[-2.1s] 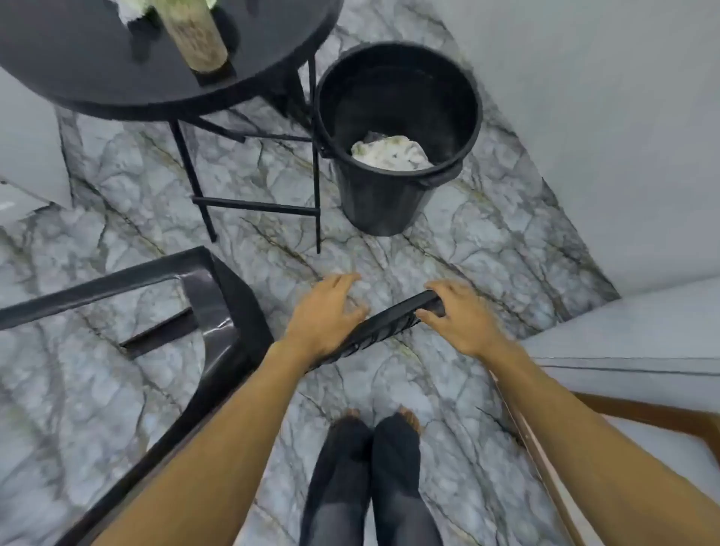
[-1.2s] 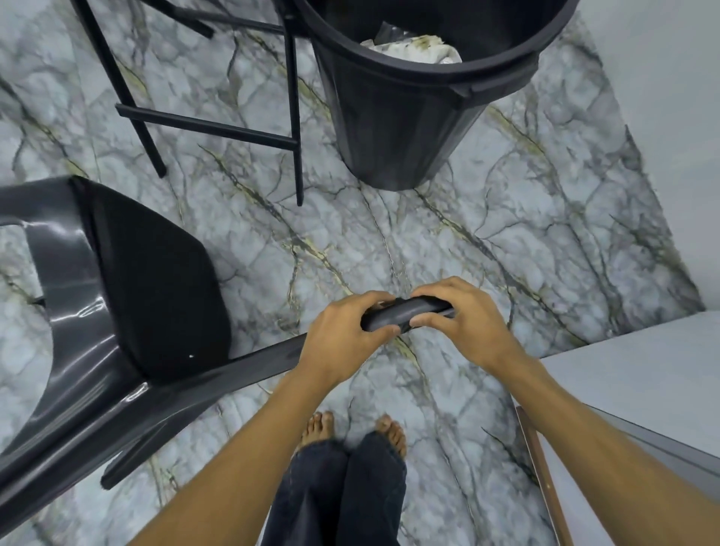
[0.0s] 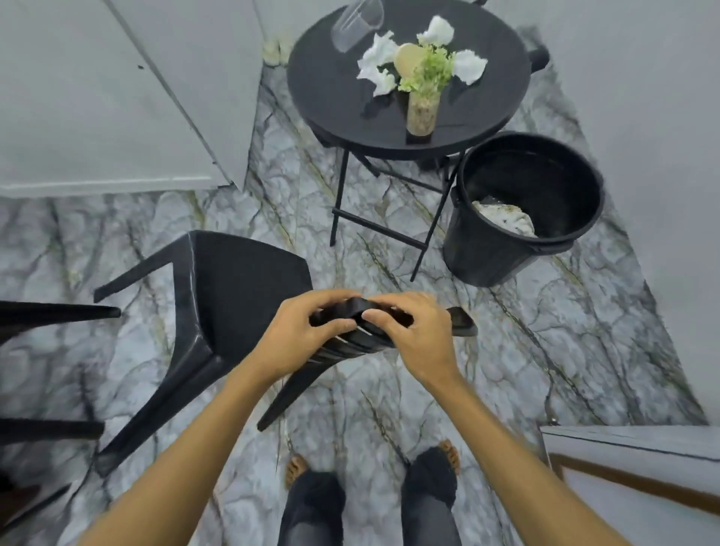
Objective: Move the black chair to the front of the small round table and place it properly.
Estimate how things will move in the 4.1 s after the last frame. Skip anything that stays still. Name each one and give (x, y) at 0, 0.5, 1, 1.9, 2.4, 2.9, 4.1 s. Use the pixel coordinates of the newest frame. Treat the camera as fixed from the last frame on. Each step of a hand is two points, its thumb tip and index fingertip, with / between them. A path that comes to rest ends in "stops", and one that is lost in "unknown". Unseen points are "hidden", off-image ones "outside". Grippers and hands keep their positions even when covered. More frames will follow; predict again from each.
black plastic chair: (242, 321) (73, 365) outside outside outside outside (201, 219)
left hand: (354, 322)/(361, 296) (56, 398)/(53, 370) outside outside outside outside (134, 224)/(148, 210)
right hand: (368, 308)/(370, 303) (86, 407)/(124, 379) outside outside outside outside/(37, 391) (249, 297)/(284, 283)

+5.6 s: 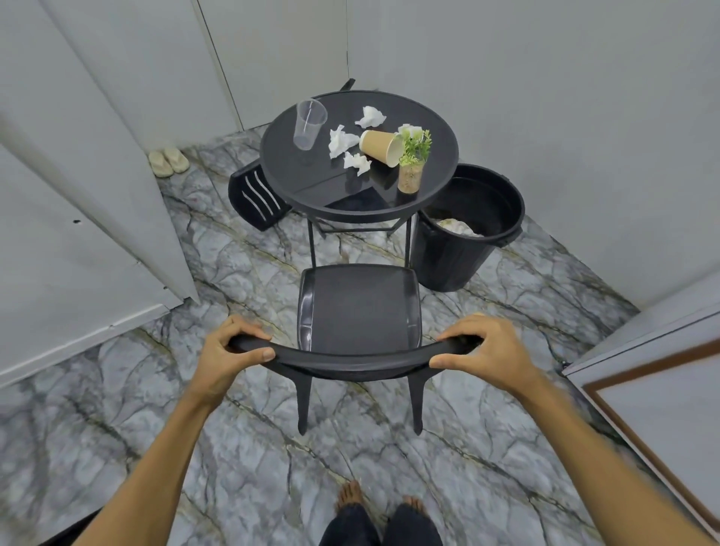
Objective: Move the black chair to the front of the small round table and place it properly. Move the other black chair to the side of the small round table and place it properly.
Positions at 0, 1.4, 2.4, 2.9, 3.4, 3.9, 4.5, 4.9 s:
black plastic chair: (360, 332) (360, 347) (352, 348) (331, 313) stops
left hand: (275, 352)/(267, 340) (294, 373)/(291, 353) (288, 373)/(290, 354) (344, 333)/(346, 324) (554, 374)/(559, 351) (602, 366)/(603, 349) (591, 245)/(582, 239) (585, 181)/(577, 179)
right hand: (432, 362)/(438, 345) (444, 370)/(441, 347) (437, 372)/(436, 349) (507, 376)/(499, 367) (659, 449)/(651, 434) outside (698, 272)/(689, 270) (663, 196)/(656, 198)

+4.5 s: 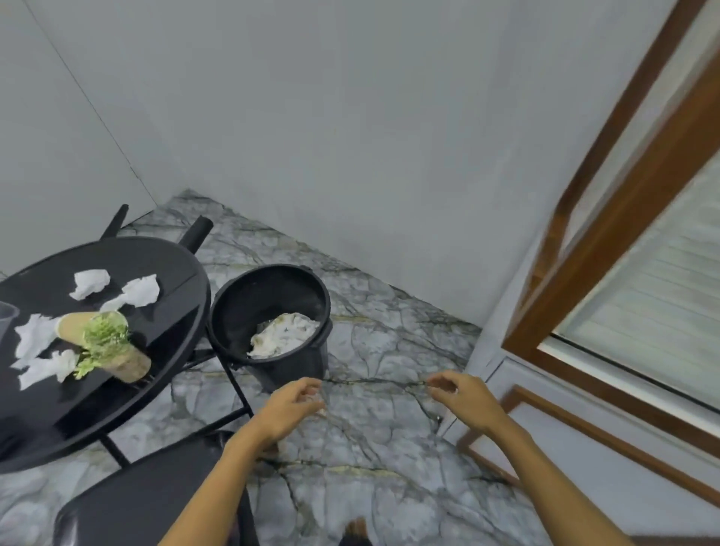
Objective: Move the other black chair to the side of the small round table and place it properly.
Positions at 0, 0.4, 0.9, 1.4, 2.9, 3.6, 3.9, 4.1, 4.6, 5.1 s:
left hand: (323, 398)/(323, 382) (319, 301)/(317, 295) (320, 221)/(316, 222) (296, 180)/(294, 182) (126, 143)/(116, 148) (33, 157)/(26, 166) outside outside outside outside
right hand: (428, 389)/(424, 383) (395, 290)/(393, 290) (372, 208)/(372, 210) (334, 161)/(332, 162) (144, 121)/(138, 124) (34, 136)/(25, 142) outside outside outside outside

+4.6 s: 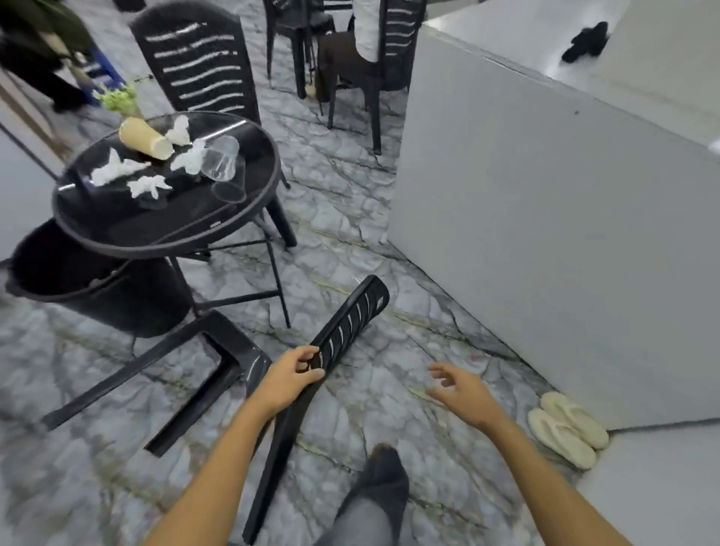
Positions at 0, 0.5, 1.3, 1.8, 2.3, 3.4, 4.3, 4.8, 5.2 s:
black plastic chair: (250, 366) (250, 366) (267, 377) (261, 381) (255, 382) (144, 436) (62, 543) outside outside
left hand: (323, 371)/(319, 351) (339, 296)/(331, 285) (349, 295)/(337, 292) (358, 294)/(350, 290) (358, 293)/(349, 286) (218, 382)/(192, 356) outside outside outside
right hand: (425, 389)/(426, 371) (392, 279)/(386, 271) (357, 286)/(349, 281) (365, 289)/(358, 282) (358, 285)/(352, 277) (247, 366)/(232, 349) outside/(104, 505) outside/(64, 542) outside/(83, 510)

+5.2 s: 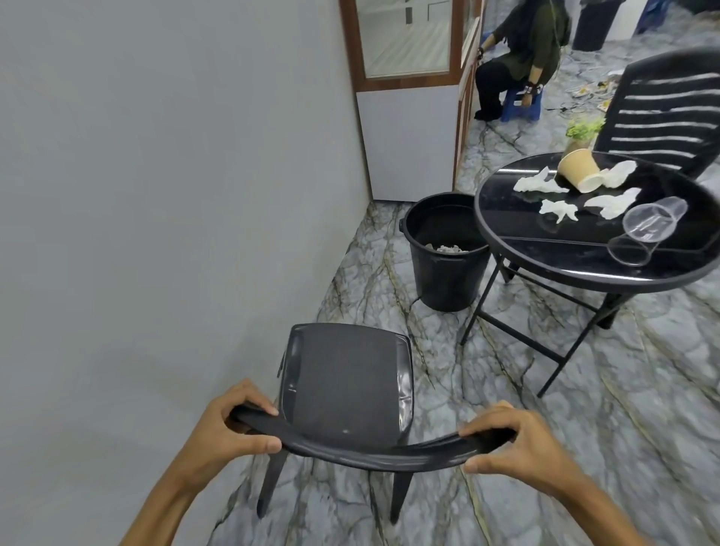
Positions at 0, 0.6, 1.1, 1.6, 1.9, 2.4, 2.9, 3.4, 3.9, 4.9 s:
black plastic chair: (347, 411) (512, 411) (482, 395) (467, 407) (482, 421) (479, 407) (458, 370) (470, 352) (477, 317) (455, 325)
left hand: (282, 445)/(272, 418) (424, 425)/(406, 397) (397, 393)/(402, 368) (408, 409)/(408, 382) (413, 409)/(414, 376) (406, 379)/(411, 352) (391, 344)/(402, 327) (395, 341)/(401, 328) (413, 294)/(416, 285) (400, 307)/(406, 296)
right hand: (463, 474)/(461, 438) (648, 524)/(640, 480) (567, 471)/(580, 445) (578, 490)/(590, 460) (578, 497)/(596, 475) (550, 477)/(574, 461) (511, 438)/(533, 420) (536, 414)/(552, 403) (524, 384)/(543, 372) (509, 375)/(526, 372)

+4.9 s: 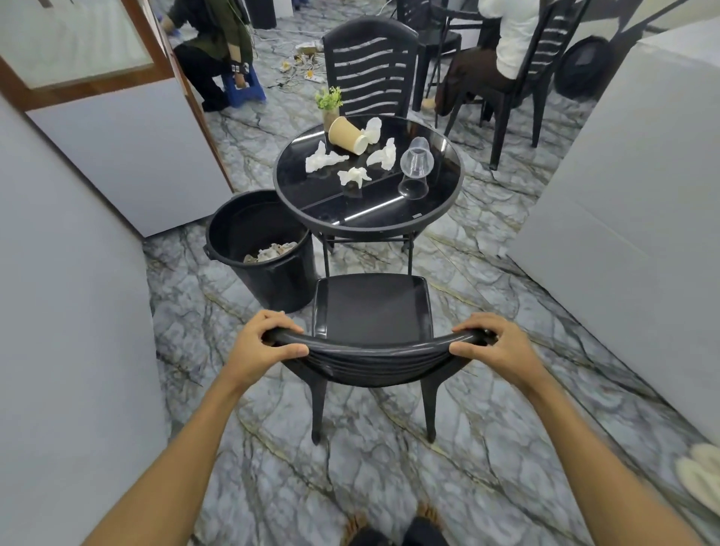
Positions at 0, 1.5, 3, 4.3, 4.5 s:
black plastic chair: (374, 332) (372, 327) (370, 321) (389, 327) (389, 327)
left hand: (307, 350)/(302, 334) (304, 343)/(299, 328) (315, 365)/(308, 339) (49, 352)/(43, 332) (55, 328)/(55, 305)
right hand: (450, 346)/(453, 331) (446, 340)/(450, 326) (445, 360)/(444, 335) (157, 334)/(159, 318) (160, 310)/(164, 291)

